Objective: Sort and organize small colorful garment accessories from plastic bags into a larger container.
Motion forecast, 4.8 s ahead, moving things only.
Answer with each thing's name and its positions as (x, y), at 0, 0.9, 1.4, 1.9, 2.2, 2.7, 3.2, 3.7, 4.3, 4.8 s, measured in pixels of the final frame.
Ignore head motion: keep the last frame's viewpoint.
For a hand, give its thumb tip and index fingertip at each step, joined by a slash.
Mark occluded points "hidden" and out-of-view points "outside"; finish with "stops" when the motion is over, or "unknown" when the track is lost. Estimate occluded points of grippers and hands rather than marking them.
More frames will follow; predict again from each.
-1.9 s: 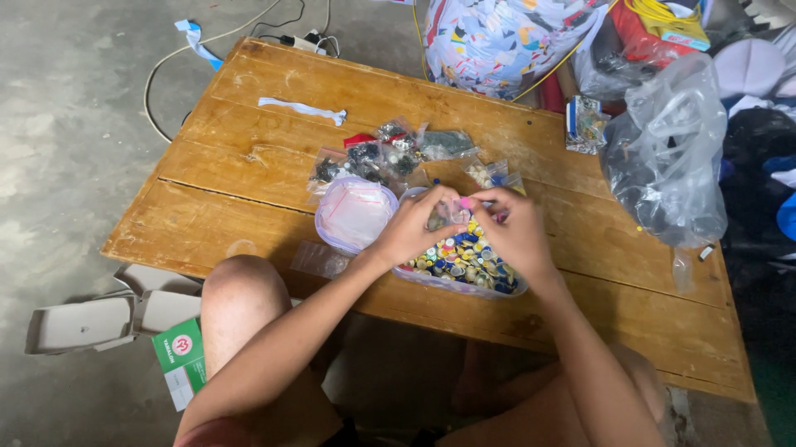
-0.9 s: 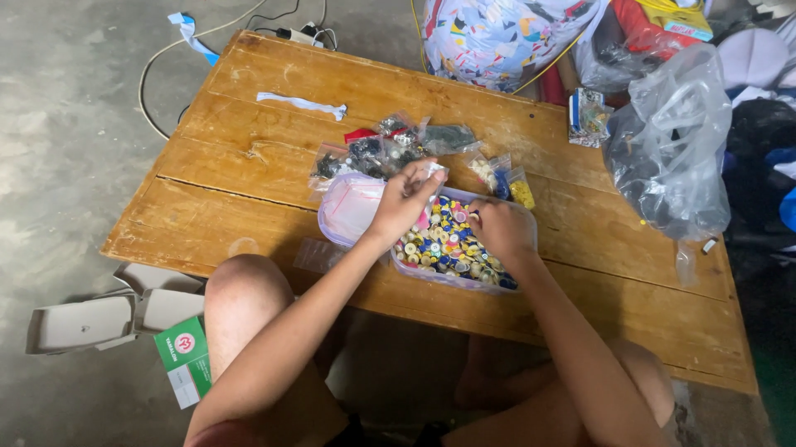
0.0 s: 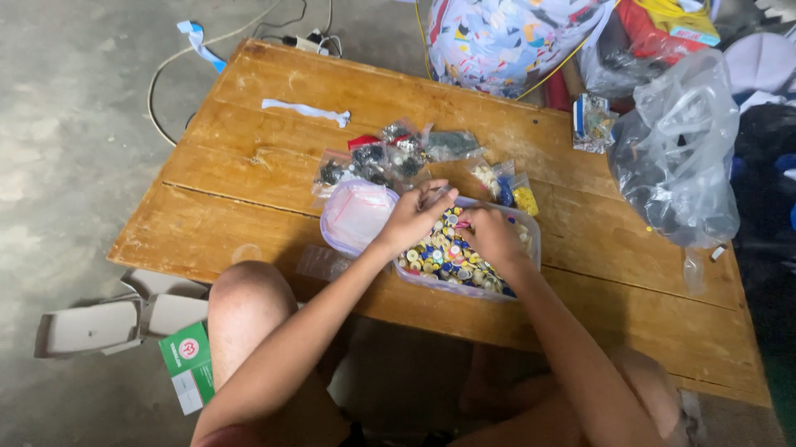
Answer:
small clear zip bag of pink buttons: (434, 199) (457, 230) (444, 230) (446, 237) (442, 243) (444, 247) (446, 243) (449, 230) stops
pink button: (463, 225) (482, 228) (490, 218) (461, 225) (458, 236) (451, 238) (458, 234) (471, 219) (463, 232) (451, 234)
left hand: (457, 191)/(447, 183) (475, 239)/(477, 219) (462, 238)/(456, 213) (475, 249)/(462, 226) (466, 248)/(462, 230) (465, 254)/(461, 242) (474, 251)/(461, 238) (477, 236)/(468, 226) (473, 245)/(466, 232) (472, 249)/(466, 239)
right hand: (458, 232)/(455, 227) (481, 230)/(478, 220) (496, 222)/(490, 206) (468, 228)/(466, 214) (461, 234)/(452, 227) (462, 238)/(445, 229) (467, 233)/(454, 226) (484, 217)/(472, 205) (469, 227)/(457, 220) (462, 230)/(445, 230)

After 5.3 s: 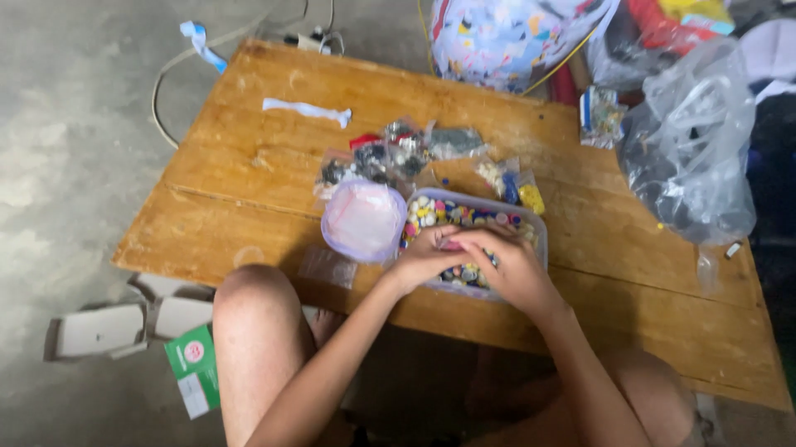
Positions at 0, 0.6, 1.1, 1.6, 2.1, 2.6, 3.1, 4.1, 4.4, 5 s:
small clear zip bag of pink buttons: (446, 245) (452, 262) (452, 263) (451, 266) (454, 273) (456, 268) (474, 244) (465, 237) (471, 239) (474, 249)
left hand: (478, 258)/(477, 240) (459, 214)/(476, 242) (466, 219)/(479, 252) (465, 230)/(473, 266) (471, 239)/(476, 269) (475, 243)/(476, 265) (468, 257)/(471, 252) (466, 251)/(463, 237) (470, 250)/(464, 248) (483, 263)/(481, 235)
right hand: (464, 242)/(452, 239) (474, 236)/(467, 219) (464, 253)/(460, 240) (465, 259)/(468, 250) (470, 265)/(468, 255) (472, 277)/(457, 270) (497, 242)/(486, 230) (494, 230)/(489, 226) (496, 233)/(492, 227) (481, 246)/(475, 237)

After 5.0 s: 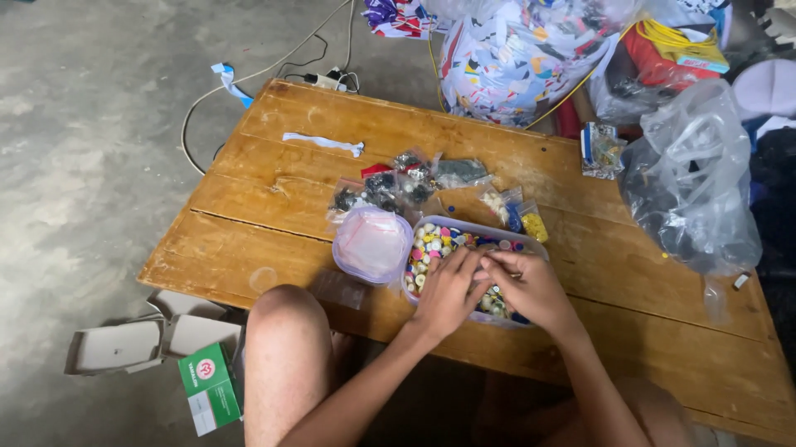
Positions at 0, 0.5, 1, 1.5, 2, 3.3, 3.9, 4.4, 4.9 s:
small clear zip bag of pink buttons: (480, 267) (465, 254) (475, 233) (458, 228) (451, 222) (426, 209) (439, 211) (454, 246) (416, 221)
left hand: (489, 281)/(488, 253) (489, 254)/(471, 245) (493, 235)/(485, 224) (483, 231)/(472, 230) (465, 209)/(461, 241) (420, 189)/(440, 205) (439, 199)/(447, 211) (468, 214)/(478, 238) (406, 185)/(438, 197)
right hand: (486, 263)/(481, 255) (491, 274)/(496, 262) (476, 288)/(480, 271) (485, 268)/(482, 256) (478, 254)/(472, 247) (443, 258)/(435, 251) (440, 261)/(442, 259) (473, 219)/(471, 210) (421, 258)/(419, 253)

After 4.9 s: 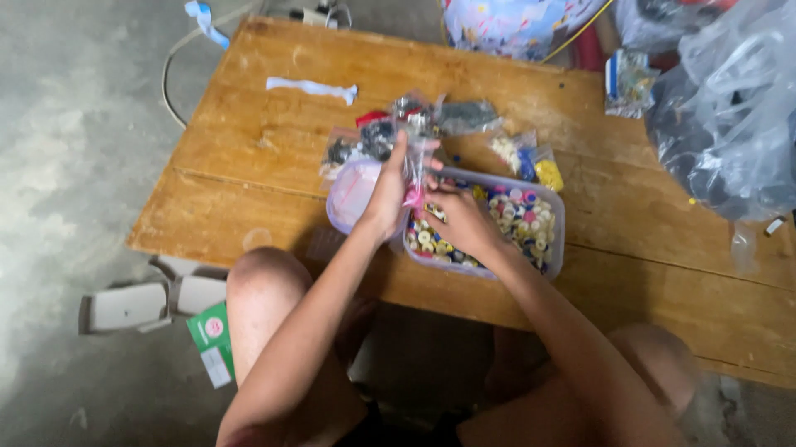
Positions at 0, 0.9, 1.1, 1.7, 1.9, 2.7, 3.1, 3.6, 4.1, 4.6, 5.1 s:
small clear zip bag of pink buttons: (415, 174) (475, 199) (470, 187) (461, 194) (459, 191) (462, 192) (461, 193) (461, 190) (455, 180) (459, 200) (462, 198)
pink button: hidden hidden hidden hidden hidden hidden hidden (481, 204) (481, 191) (491, 185) hidden
left hand: (402, 133)/(440, 145) (491, 180)/(500, 182) (478, 161)/(486, 184) (465, 172)/(478, 182) (458, 167)/(468, 179) (466, 169)/(474, 181) (465, 173)/(471, 185) (481, 199)/(474, 174) (476, 184)/(463, 162) (464, 170)/(477, 182) (484, 207)/(482, 181)
right hand: (423, 214)/(421, 208) (492, 187)/(488, 176) (509, 173)/(508, 171) (483, 232)/(487, 230) (490, 223)/(489, 226) (474, 236)/(472, 234) (477, 221)/(477, 223) (483, 208)/(480, 201) (479, 200)/(483, 193) (497, 183)/(494, 193) (483, 191)/(488, 200)

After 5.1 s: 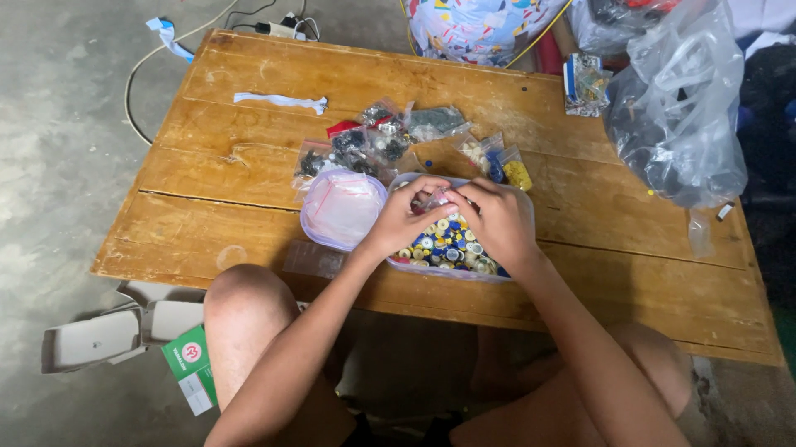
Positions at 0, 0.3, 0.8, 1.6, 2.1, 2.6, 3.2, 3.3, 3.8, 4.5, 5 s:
small clear zip bag of pink buttons: (432, 201) (436, 194) (421, 184) (434, 209) (434, 212) (413, 194) (407, 184) (411, 185) (419, 188) (427, 192) (429, 192)
left hand: (454, 209)/(451, 184) (439, 173)/(450, 177) (412, 158)/(432, 169) (435, 185)/(451, 199) (442, 184)/(455, 184) (419, 177)/(423, 173) (410, 166)/(422, 167) (414, 171)/(420, 167) (429, 174)/(426, 168) (440, 181)/(436, 172) (443, 188)/(436, 175)
right hand: (451, 193)/(457, 202) (483, 176)/(474, 182) (474, 211)/(472, 204) (459, 189)/(457, 179) (451, 200)/(457, 199) (498, 220)/(509, 220) (496, 204)/(504, 202) (497, 204)/(504, 198) (501, 211)/(493, 205) (485, 211)/(475, 201) (479, 206)/(479, 201)

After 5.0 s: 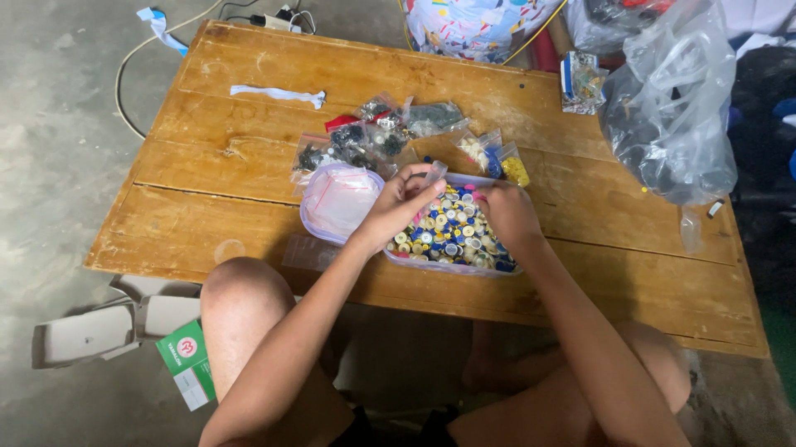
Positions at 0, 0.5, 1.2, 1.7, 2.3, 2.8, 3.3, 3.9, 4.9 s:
small clear zip bag of pink buttons: (429, 189) (429, 187) (435, 192) (437, 195) (444, 198) (412, 180) (403, 172) (398, 175) (444, 210)
pink button: (478, 195) (475, 192) (476, 174) (463, 187) hidden hidden hidden hidden hidden
pink button: hidden hidden hidden hidden hidden hidden (422, 209) (405, 232) hidden
left hand: (443, 184)/(436, 172) (450, 192)/(438, 174) (453, 206)/(443, 174) (452, 210)/(449, 173) (457, 212)/(456, 176) (396, 156)/(428, 170) (396, 149)/(415, 157) (391, 154)/(407, 156) (453, 189)/(466, 193)
right hand: (476, 203)/(477, 198) (474, 199)/(480, 195) (480, 187)/(478, 178) (467, 198)/(464, 191) (472, 183)/(457, 173) (488, 206)/(487, 203) (424, 212)/(416, 191) (395, 242)/(390, 236) (468, 189)/(457, 185)

